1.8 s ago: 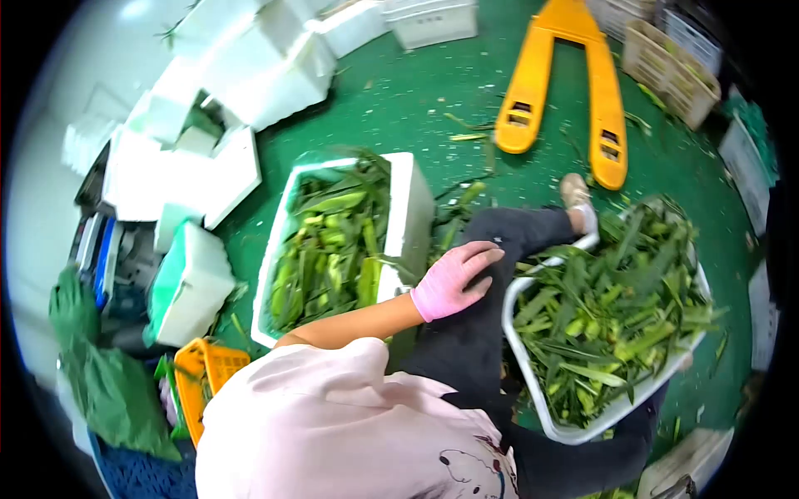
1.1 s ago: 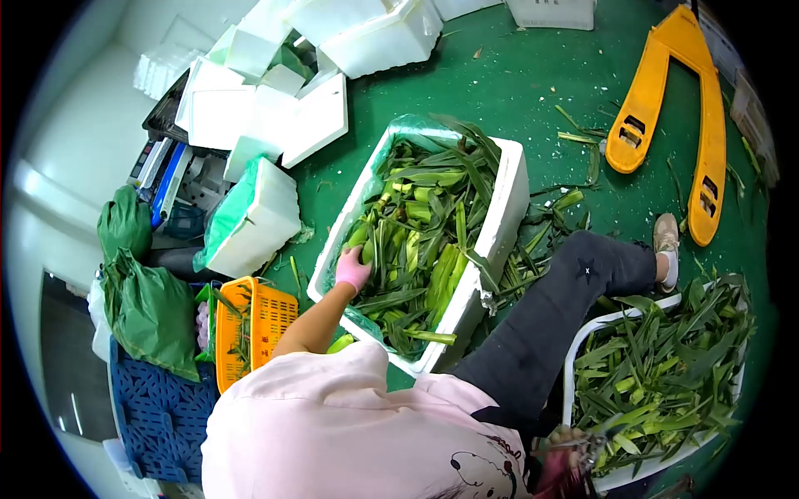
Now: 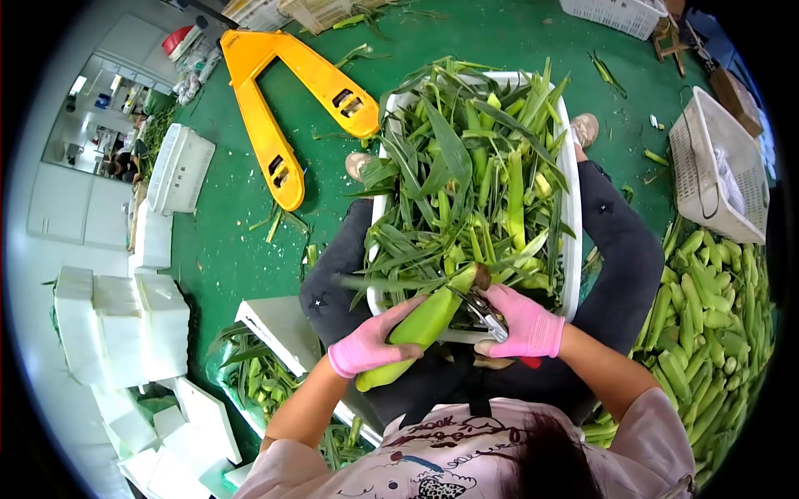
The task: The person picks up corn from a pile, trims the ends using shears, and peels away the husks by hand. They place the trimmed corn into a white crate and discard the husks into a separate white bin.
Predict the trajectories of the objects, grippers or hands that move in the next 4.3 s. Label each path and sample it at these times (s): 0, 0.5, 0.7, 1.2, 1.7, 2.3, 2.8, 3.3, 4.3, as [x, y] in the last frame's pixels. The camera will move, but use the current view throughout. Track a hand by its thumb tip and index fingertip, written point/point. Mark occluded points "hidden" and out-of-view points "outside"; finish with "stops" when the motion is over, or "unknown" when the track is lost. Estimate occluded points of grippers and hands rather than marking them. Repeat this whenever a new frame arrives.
light green ear of corn: [418, 329] [411, 333] [416, 359] [396, 294] [437, 331] [443, 328] [549, 327] hidden hidden
red-handled pruning shears: [489, 319] [502, 353] [490, 361] [510, 320] [503, 317] [519, 325] [575, 356] hidden [449, 358]
left hand: [421, 356]/[425, 298] [388, 350]/[432, 313] [393, 362]/[440, 354] [396, 306]/[403, 264] [445, 326]/[432, 301] [475, 344]/[452, 293] [534, 278]/[561, 292] [381, 226]/[409, 222] [294, 441]/[283, 447]
right hand: [479, 349]/[479, 291] [496, 395]/[469, 351] [478, 402]/[458, 344] [486, 343]/[489, 317] [460, 356]/[468, 321] [476, 360]/[471, 334] [550, 382]/[562, 340] unknown

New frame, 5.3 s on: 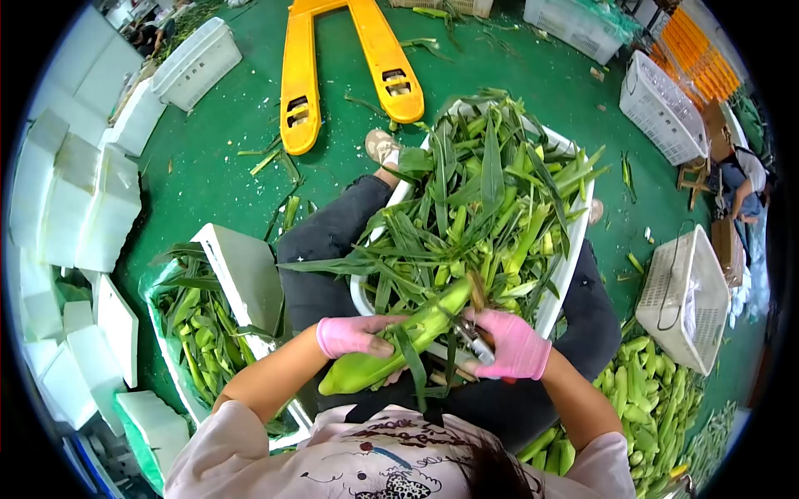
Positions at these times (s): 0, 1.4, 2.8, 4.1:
leafy ear of corn: [399, 339] [417, 342] [390, 270] [439, 300]
red-handled pruning shears: [476, 342] [487, 351] [448, 367] [495, 323]
left hand: [386, 353]/[422, 341] [423, 332]/[447, 341] [323, 281]/[367, 240] [416, 272]/[452, 268]
right hand: [463, 363]/[467, 323] [473, 377]/[459, 354] [432, 401]/[424, 350] [473, 342]/[467, 314]

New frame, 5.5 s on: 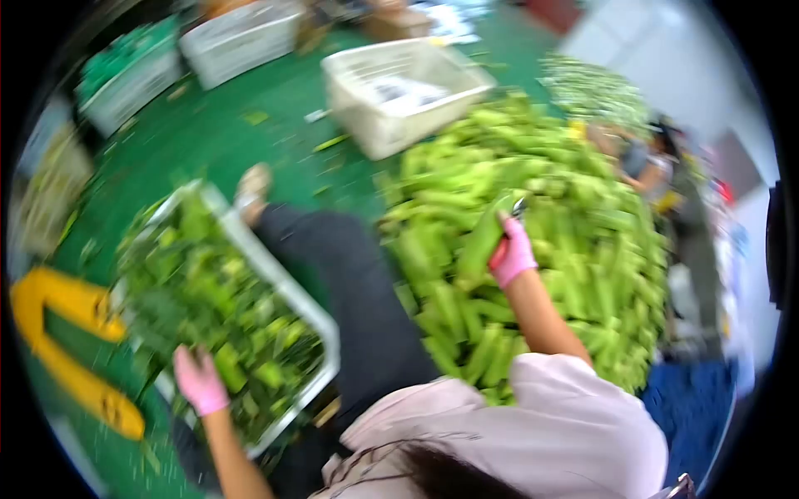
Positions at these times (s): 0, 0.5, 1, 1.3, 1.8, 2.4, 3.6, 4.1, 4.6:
red-handled pruning shears: [511, 222] [596, 193] [192, 201] [237, 185] [322, 180] [409, 186] [425, 384] outside outside
white plastic crate of husks: [222, 312] [222, 312] [211, 324] [202, 300] [220, 183] stops
left hand: [197, 354]/[185, 349] [158, 417]/[125, 413] [245, 438]/[251, 442] [178, 404]/[181, 408] [97, 258]/[93, 243] [202, 425]/[198, 423] [209, 327]/[211, 328] [221, 303]/[231, 302] [212, 218]/[220, 198]
right hand: [509, 214]/[500, 214] [610, 186]/[603, 181] [206, 208]/[204, 188] [238, 195]/[241, 174] [314, 161]/[317, 167] [408, 181]/[398, 182] [397, 381]/[421, 376] outside outside

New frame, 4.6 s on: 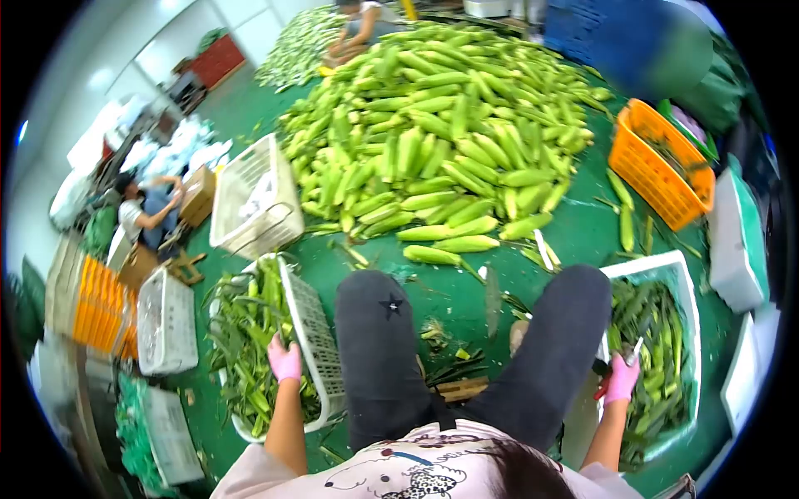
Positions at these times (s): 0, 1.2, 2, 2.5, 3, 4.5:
red-handled pruning shears: [627, 359] [613, 335] [591, 493] [638, 471] hidden [667, 305]
white foam box of corn: [643, 356] [643, 356] [648, 376] [638, 363] [655, 346] [578, 254]
left hand: [293, 343]/[282, 333] [321, 354]/[310, 339] [433, 355]/[432, 352] [340, 213]/[340, 207] [645, 273]/[644, 263] [506, 202]/[496, 186]
right hand: [615, 354]/[621, 347] [605, 339]/[613, 337] [596, 485]/[600, 486] [645, 468]/[644, 459] [634, 478]/[629, 469] [658, 299]/[672, 297]

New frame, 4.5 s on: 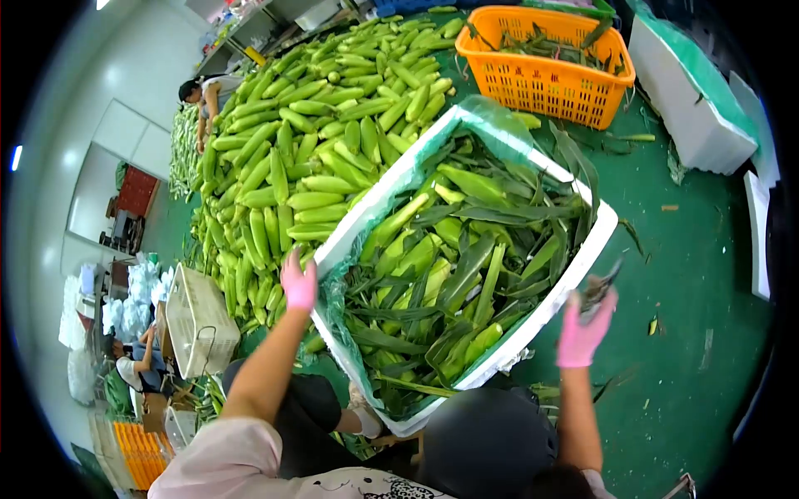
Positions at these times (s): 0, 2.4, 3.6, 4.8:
red-handled pruning shears: [595, 293] hidden [557, 376] [471, 350]
white plastic crate of husks: [212, 402] [212, 402] [212, 402] [251, 457]
white foam box of corn: [449, 259] [397, 274] [460, 243] [488, 186]
left hand: [313, 267]/[297, 255] [180, 240]/[189, 220] [323, 286]/[332, 269] [309, 462]/[299, 456]
right hand: [575, 293]/[603, 273] [368, 429]/[371, 432] [538, 358]/[568, 360] [472, 358]/[473, 340]

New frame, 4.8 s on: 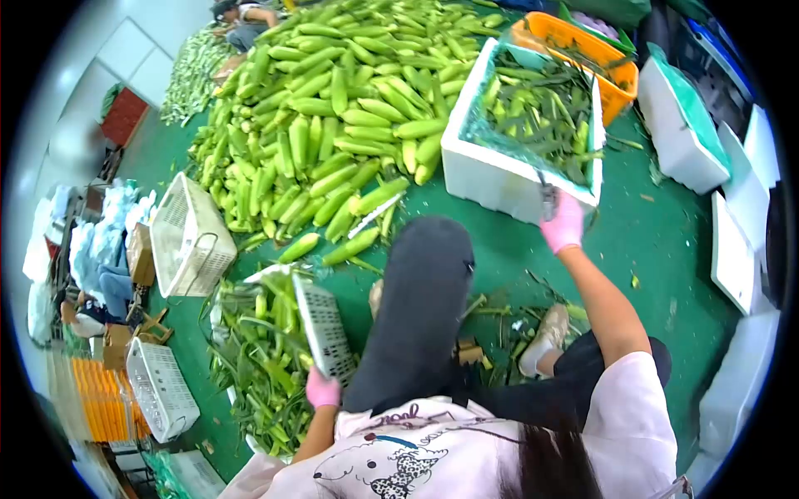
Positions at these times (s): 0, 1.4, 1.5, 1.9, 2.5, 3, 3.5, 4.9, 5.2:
red-handled pruning shears: [548, 202] [587, 276] [592, 263] [609, 214] [623, 180] [548, 147] [536, 160] [532, 161] [553, 165]
white plastic crate of husks: [277, 359] [304, 357] [306, 350] [323, 354] [437, 337] [378, 291] [361, 258] [374, 276] [369, 285]
white foam box of corn: [527, 127] [527, 127] [527, 127] [527, 127] [527, 127] [529, 122] [528, 129] [530, 122] [549, 110]
left hand: [333, 375]/[320, 369] [352, 383]/[333, 374] [354, 379]/[333, 371] [392, 359]/[385, 364] [532, 321]/[518, 322] [458, 295]/[451, 292] [423, 249]/[408, 241] [613, 279]/[602, 273] [468, 343]/[450, 349]
right hand: [548, 209]/[550, 193] [594, 282]/[586, 287] [610, 272]/[604, 277] [612, 228]/[609, 223] [618, 193]/[614, 188] [551, 159]/[554, 142] [539, 170]/[539, 146] [535, 170]/[536, 152] [549, 178]/[548, 150]

